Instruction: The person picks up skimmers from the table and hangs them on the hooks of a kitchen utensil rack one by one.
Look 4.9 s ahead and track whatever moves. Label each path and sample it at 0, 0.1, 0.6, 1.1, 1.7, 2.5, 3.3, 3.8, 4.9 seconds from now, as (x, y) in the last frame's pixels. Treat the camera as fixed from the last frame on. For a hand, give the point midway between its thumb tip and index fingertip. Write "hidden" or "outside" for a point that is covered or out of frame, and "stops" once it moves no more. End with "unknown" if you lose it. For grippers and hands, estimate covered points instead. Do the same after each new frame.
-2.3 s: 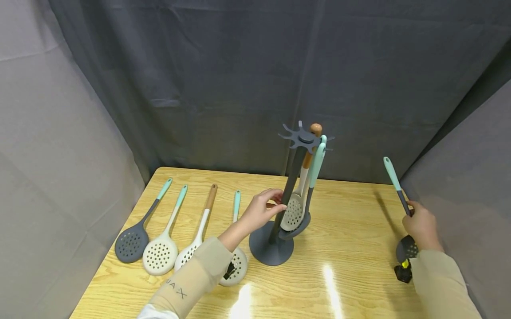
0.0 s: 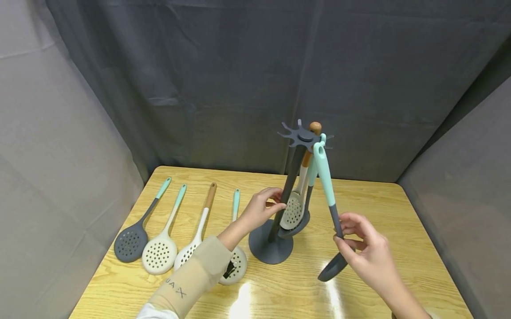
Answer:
dark gray skimmer with mint handle: (335, 215) (334, 215) (329, 215) (322, 214) (309, 209) (300, 203) stops
right hand: (342, 227) (341, 227) (337, 227) (329, 226) (314, 221) (303, 215) (300, 212) (309, 206) (302, 228)

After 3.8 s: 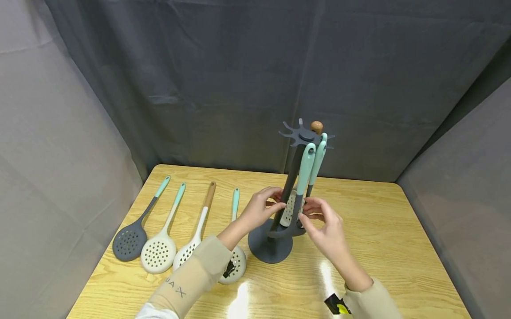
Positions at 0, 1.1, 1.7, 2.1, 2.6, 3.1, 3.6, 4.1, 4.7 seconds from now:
cream skimmer with mint handle: (234, 222) (234, 222) (234, 222) (234, 222) (234, 222) (234, 222) (234, 222) (233, 236) (235, 235)
right hand: (310, 206) (301, 227) (291, 240) stops

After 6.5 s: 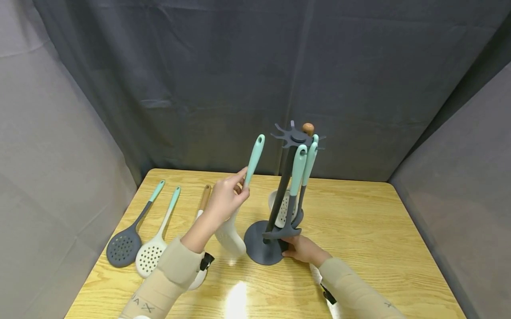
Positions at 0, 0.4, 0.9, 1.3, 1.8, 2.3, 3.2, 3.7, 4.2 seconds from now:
cream skimmer with mint handle: (236, 207) hidden (248, 203) (256, 204) (259, 203) (271, 201) (271, 199) (273, 199) (276, 200)
left hand: (256, 177) (257, 179) (262, 185) (264, 186) (270, 187) (276, 186) (279, 186) stops

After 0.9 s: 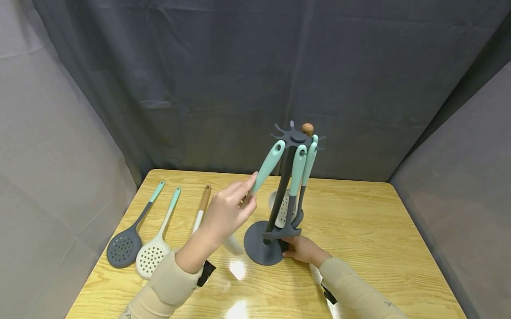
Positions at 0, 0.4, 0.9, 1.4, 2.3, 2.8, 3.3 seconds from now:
cream skimmer with mint handle: (245, 203) (248, 203) (255, 202) (264, 201) (268, 201) stops
left hand: (262, 185) (264, 186) (270, 187) (276, 187) (279, 186) stops

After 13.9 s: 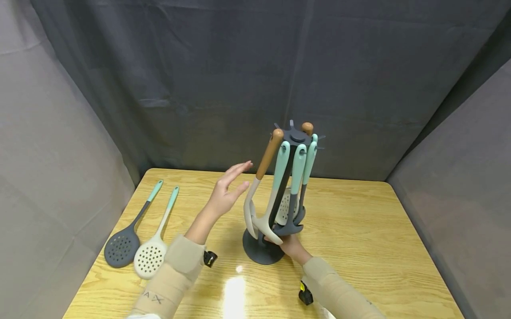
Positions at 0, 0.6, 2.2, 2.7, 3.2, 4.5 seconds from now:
left hand: (255, 173) (251, 223) (269, 238) (268, 238) (269, 238) (270, 243)

